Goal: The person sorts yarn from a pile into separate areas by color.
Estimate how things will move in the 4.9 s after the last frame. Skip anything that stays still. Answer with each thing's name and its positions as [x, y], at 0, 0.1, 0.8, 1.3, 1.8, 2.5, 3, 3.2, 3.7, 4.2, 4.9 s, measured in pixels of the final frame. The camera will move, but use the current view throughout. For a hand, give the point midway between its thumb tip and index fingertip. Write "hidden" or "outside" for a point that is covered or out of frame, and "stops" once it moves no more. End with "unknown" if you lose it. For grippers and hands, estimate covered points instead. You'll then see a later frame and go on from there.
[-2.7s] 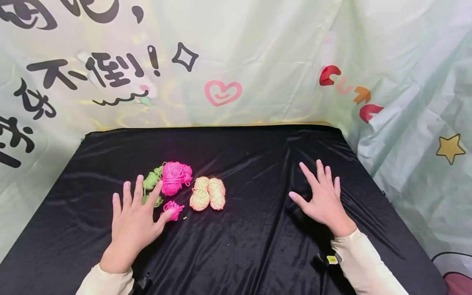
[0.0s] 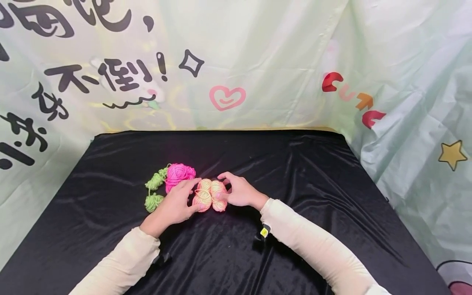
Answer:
peach yarn skein: [203, 196] [203, 196] [203, 195] [205, 193] [206, 192] [208, 192] [212, 187] [217, 184] [232, 178] [243, 177] [258, 176]
peach yarn skein: [219, 196] [218, 196] [220, 194] [229, 188] [241, 182] [256, 175] [266, 171] [271, 170] [283, 166] [298, 166] [307, 170]
left hand: [205, 194] [206, 194] [209, 194] [212, 193] [213, 191] [215, 196] [219, 190] [224, 187] [240, 181] [251, 181] [266, 179]
right hand: [220, 188] [220, 190] [221, 188] [230, 182] [243, 176] [258, 170] [269, 166] [273, 164] [287, 160] [303, 161] [311, 165]

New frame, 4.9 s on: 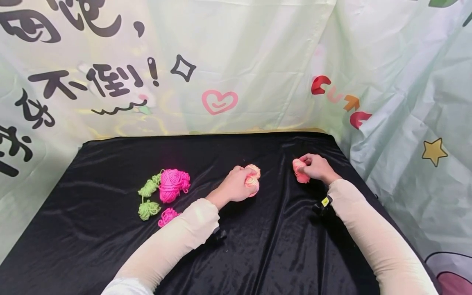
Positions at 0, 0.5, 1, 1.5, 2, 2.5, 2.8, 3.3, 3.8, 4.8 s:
peach yarn skein: [252, 179] [266, 177] [278, 174] [283, 173] [289, 171] [292, 171] stops
left hand: [261, 181] [274, 179] [285, 177] [290, 175] [297, 175] [299, 176] [299, 177] [303, 180] [294, 173] [250, 174]
right hand: [304, 166] [304, 168] [310, 166] [311, 169] [313, 167] [317, 163] [319, 160] [320, 156] [317, 152] [293, 146]

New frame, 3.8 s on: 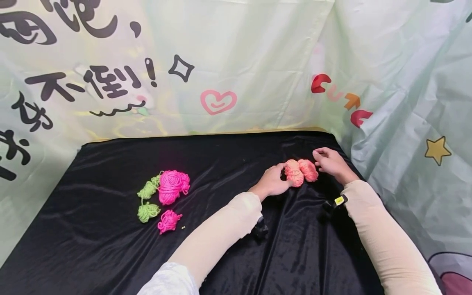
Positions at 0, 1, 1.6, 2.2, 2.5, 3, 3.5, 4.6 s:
left hand: [295, 173] [249, 174] [213, 173] [182, 175] [173, 178] [170, 186] [169, 189] [158, 188]
right hand: [318, 151] [293, 146] [271, 151] [247, 157] [237, 160] [219, 167] [203, 172] [176, 181]

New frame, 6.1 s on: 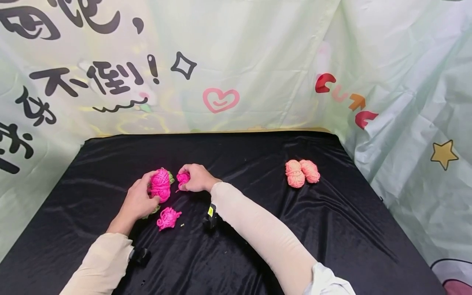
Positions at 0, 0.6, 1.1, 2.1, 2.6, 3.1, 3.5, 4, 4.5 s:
small hot pink yarn bundle: [183, 179] [185, 177] [190, 175] [200, 172] [206, 170] [215, 170] [220, 171] [230, 171] [235, 170]
left hand: [160, 185] [160, 185] [162, 184] [164, 183] [165, 183] [166, 182] [165, 182] [165, 182] [169, 177]
right hand: [182, 182] [186, 180] [190, 178] [200, 174] [207, 171] [215, 171] [221, 172] [231, 172] [237, 172]

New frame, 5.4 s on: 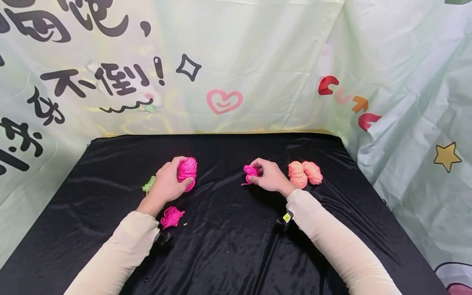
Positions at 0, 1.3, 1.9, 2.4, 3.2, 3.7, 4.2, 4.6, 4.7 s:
large hot pink yarn skein: [187, 174] [208, 172] [215, 173] [223, 174] [236, 175] [242, 174] [246, 173] stops
small hot pink yarn bundle: [251, 173] [264, 172] stops
left hand: [191, 170] [216, 168] [224, 170] [232, 172] [243, 170] [248, 168] stops
right hand: [253, 174] [267, 174] [266, 173] [266, 173] [267, 170] [268, 168] [269, 166] [271, 160] [271, 160]

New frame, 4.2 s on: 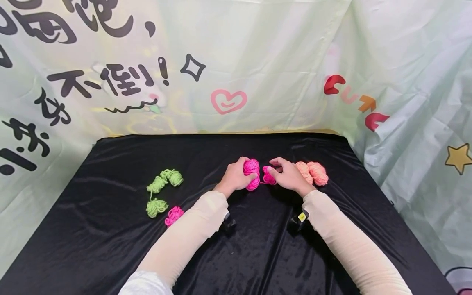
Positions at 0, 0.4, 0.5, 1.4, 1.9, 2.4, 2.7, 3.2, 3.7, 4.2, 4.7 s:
left hand: [256, 168] [255, 170] [255, 170] [250, 169] [233, 169] [213, 168] [202, 169] [188, 175] [175, 187] [167, 191] [165, 197]
right hand: [273, 166] [275, 161] [275, 160] [272, 160] [264, 161] [245, 165] [232, 170] [214, 182] [193, 200] [176, 212] [170, 223]

